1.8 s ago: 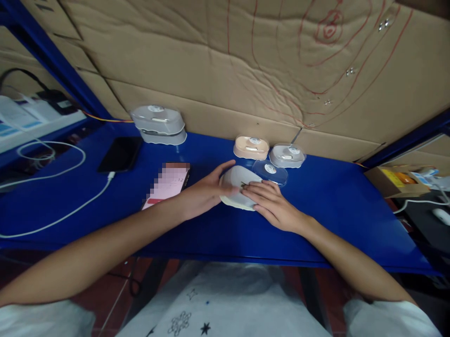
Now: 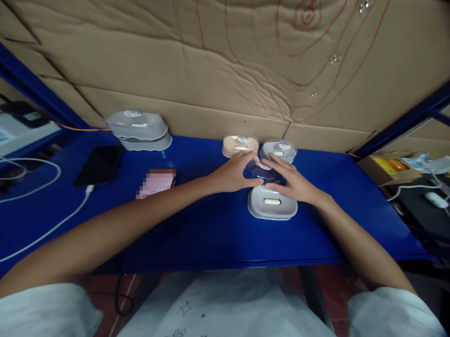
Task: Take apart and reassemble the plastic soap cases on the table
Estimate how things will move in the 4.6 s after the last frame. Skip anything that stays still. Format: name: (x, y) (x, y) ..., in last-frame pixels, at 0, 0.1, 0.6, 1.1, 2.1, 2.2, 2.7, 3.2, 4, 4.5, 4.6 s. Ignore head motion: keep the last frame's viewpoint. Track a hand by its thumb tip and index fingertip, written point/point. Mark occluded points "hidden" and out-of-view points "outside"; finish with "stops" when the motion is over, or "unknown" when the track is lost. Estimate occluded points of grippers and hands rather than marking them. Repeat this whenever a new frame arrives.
grey soap case body: (272, 203) (272, 203) (263, 203) (244, 197) (244, 206) (245, 206) (315, 182) (299, 155) (262, 154) stops
clear soap case lid: (264, 171) (270, 173) (263, 198) (239, 195) (242, 203) (242, 203) (317, 178) (300, 152) (264, 149) stops
peach soap case body: (240, 147) (240, 147) (240, 147) (240, 147) (240, 147) (240, 147) (241, 148) (240, 179) (243, 194) (239, 198) (239, 198)
clear soap case lid: (240, 143) (240, 143) (240, 143) (240, 143) (240, 143) (240, 143) (241, 145) (239, 174) (244, 187) (258, 172) (258, 172)
left hand: (261, 181)/(260, 168) (268, 185)/(266, 163) (260, 224)/(250, 171) (242, 218)/(241, 175) (240, 225)/(246, 183) (240, 225)/(247, 184) (243, 174)/(253, 151) (228, 189)/(241, 176) (233, 213)/(235, 173) (231, 217)/(230, 178) (232, 217)/(230, 178)
right hand: (266, 187)/(261, 161) (272, 191)/(266, 163) (273, 219)/(269, 190) (252, 214)/(242, 190) (252, 227)/(246, 186) (253, 226)/(246, 185) (319, 191)/(321, 170) (300, 165)/(304, 148) (251, 211)/(242, 181) (261, 187)/(258, 169) (262, 186)/(258, 170)

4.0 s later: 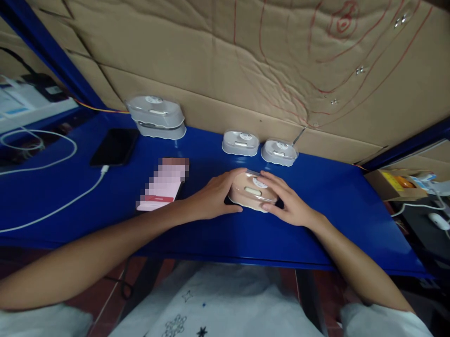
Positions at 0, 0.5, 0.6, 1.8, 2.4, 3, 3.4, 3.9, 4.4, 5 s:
peach soap case body: (252, 192) (248, 196) (248, 195) (267, 174) (250, 181) (252, 192) (248, 178) (247, 185) (248, 188) (248, 197)
clear soap case lid: (255, 185) (268, 172) (268, 172) hidden (274, 173) (269, 172) (273, 163) (256, 179) (256, 185) (251, 194)
left hand: (242, 210)/(248, 170) (241, 213)/(242, 175) (242, 213)/(242, 175) (246, 194)/(244, 165) (247, 194)/(243, 158) (250, 206)/(248, 163) (246, 187)/(239, 160) (248, 203)/(246, 161) (249, 211)/(249, 161) (251, 223)/(255, 172)
right hand: (261, 209)/(255, 179) (270, 187)/(269, 169) (272, 186)/(269, 170) (283, 177)/(268, 184) (260, 204)/(250, 184) (267, 187)/(270, 162) (288, 176)/(276, 157) (264, 206)/(265, 173) (263, 214)/(266, 178) (259, 221)/(261, 184)

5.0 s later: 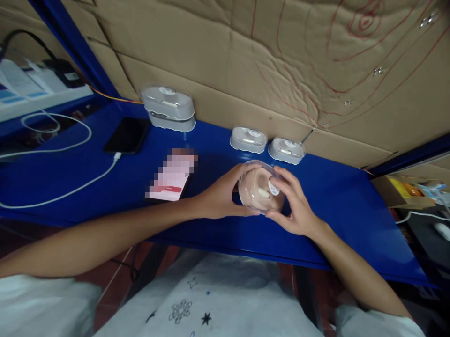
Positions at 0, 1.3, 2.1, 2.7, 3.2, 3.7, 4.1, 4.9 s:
peach soap case body: (259, 189) (329, 176) (292, 150) stops
clear soap case lid: (262, 187) (331, 172) (293, 147) stops
grey soap case body: (248, 140) (257, 151) (255, 189) (257, 185) (282, 164) (281, 158) (255, 178) (255, 179)
clear soap case lid: (249, 137) (257, 147) (255, 186) (279, 166) (279, 166) (279, 166) (279, 166) (264, 166)
cream soap case base: hidden hidden hidden hidden (253, 196) (256, 182) hidden hidden
left hand: (257, 217)/(265, 167) (248, 159)/(255, 147) (249, 208)/(255, 170) (252, 202)/(253, 159) (249, 212)/(251, 156) (254, 195)/(247, 152) (255, 200)/(248, 148) (252, 191)/(247, 159)
right hand: (264, 216)/(270, 179) (335, 187)/(338, 172) (257, 214)/(250, 180) (263, 203)/(256, 185) (283, 178)/(275, 173) (289, 179)/(271, 169) (257, 207)/(249, 182) (275, 186)/(272, 161)

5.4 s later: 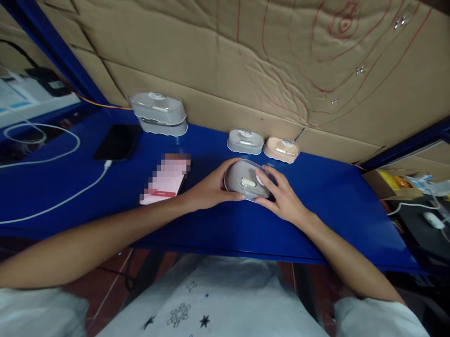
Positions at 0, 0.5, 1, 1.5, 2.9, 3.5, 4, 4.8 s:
grey soap case body: (245, 143) (248, 142) (255, 183) (244, 189) (275, 155) (240, 182) stops
clear soap case lid: (245, 139) (249, 137) (256, 178) (245, 185) hidden (272, 168) (272, 168) (246, 174)
cream soap case base: hidden hidden hidden hidden (238, 180) (242, 203) hidden hidden
grey soap case body: (247, 183) (274, 182) (314, 162) (285, 151) stops
clear soap case lid: (250, 178) (277, 178) (315, 158) (287, 147) stops
left hand: (248, 198)/(245, 160) (250, 171)/(253, 141) (244, 191)/(257, 178) (240, 207)/(246, 163) (227, 166)/(227, 158) (234, 165)/(239, 162) (235, 171)/(235, 156) (233, 163)/(236, 158)
right hand: (255, 201)/(256, 171) (280, 198)/(281, 173) (321, 169)/(324, 158) (248, 213)/(242, 177) (293, 159)/(271, 156) (249, 202)/(241, 183) (252, 198)/(246, 175) (251, 196)/(250, 169)

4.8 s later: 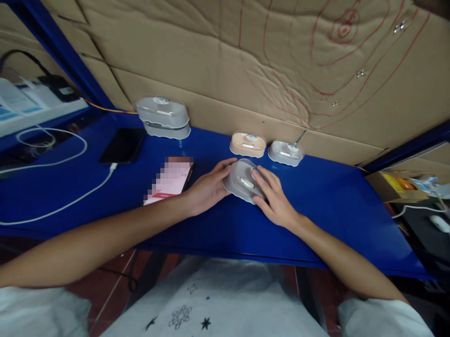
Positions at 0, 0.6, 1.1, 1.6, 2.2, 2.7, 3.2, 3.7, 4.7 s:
grey soap case body: (244, 183) (245, 181) (249, 188) (321, 178) (294, 157) stops
clear soap case lid: (247, 177) (248, 177) (252, 184) (323, 174) (295, 153) stops
peach soap case body: (247, 146) (247, 146) (247, 146) (252, 156) (252, 190) (251, 190) (258, 173) (248, 179) (248, 179)
clear soap case lid: (248, 142) (248, 142) (248, 142) (252, 152) (254, 185) (271, 170) (279, 172) (279, 172) (266, 168)
left hand: (234, 166)/(238, 161) (237, 166)/(240, 161) (239, 171)/(243, 161) (245, 165)/(253, 154) (242, 208)/(252, 175) (244, 207)/(247, 163) (247, 204)/(246, 154) (247, 199)/(246, 154) (240, 164)/(243, 163)
right hand: (253, 199)/(252, 172) (252, 201)/(253, 173) (253, 204)/(250, 178) (325, 189)/(328, 173) (268, 193)/(268, 164) (272, 181)/(268, 166) (268, 186)/(259, 183) (258, 201)/(249, 179) (272, 186)/(269, 162)

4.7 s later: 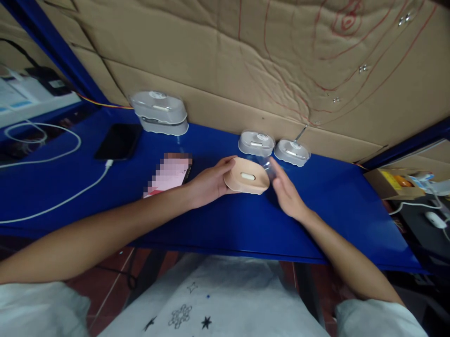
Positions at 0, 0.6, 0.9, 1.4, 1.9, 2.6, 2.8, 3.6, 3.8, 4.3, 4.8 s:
peach soap case body: (247, 176) (252, 185) (284, 181) (309, 160) (257, 147) stops
clear soap case lid: (266, 166) (254, 181) (287, 178) (311, 156) (258, 143) stops
grey soap case body: (256, 144) (256, 144) (260, 145) (259, 188) (251, 189) (248, 178) (245, 175) (259, 167) (248, 171) (243, 177) (250, 187)
clear soap case lid: (257, 140) (257, 140) (261, 141) (260, 183) (253, 184) (271, 170) (275, 175) (287, 171) (287, 171) (287, 171) (280, 171)
cream soap case base: hidden hidden hidden hidden hidden (250, 215) (250, 215) (251, 198) (242, 184) hidden hidden
left hand: (239, 161)/(242, 160) (244, 168)/(249, 161) (254, 157)/(259, 139) (243, 195)/(257, 187) (246, 207)/(251, 168) (245, 182)/(239, 162) (238, 185)/(237, 161) (244, 212)/(245, 180) (242, 185)/(233, 152) (242, 179)/(239, 155) (247, 197)/(245, 165)
right hand: (272, 183)/(268, 159) (257, 204)/(255, 175) (293, 196)/(292, 177) (313, 168)/(317, 155) (253, 208)/(252, 172) (272, 179)/(268, 164) (269, 183)/(267, 165) (272, 179)/(267, 174) (269, 187)/(264, 179) (262, 201)/(255, 192) (275, 182)/(277, 160)

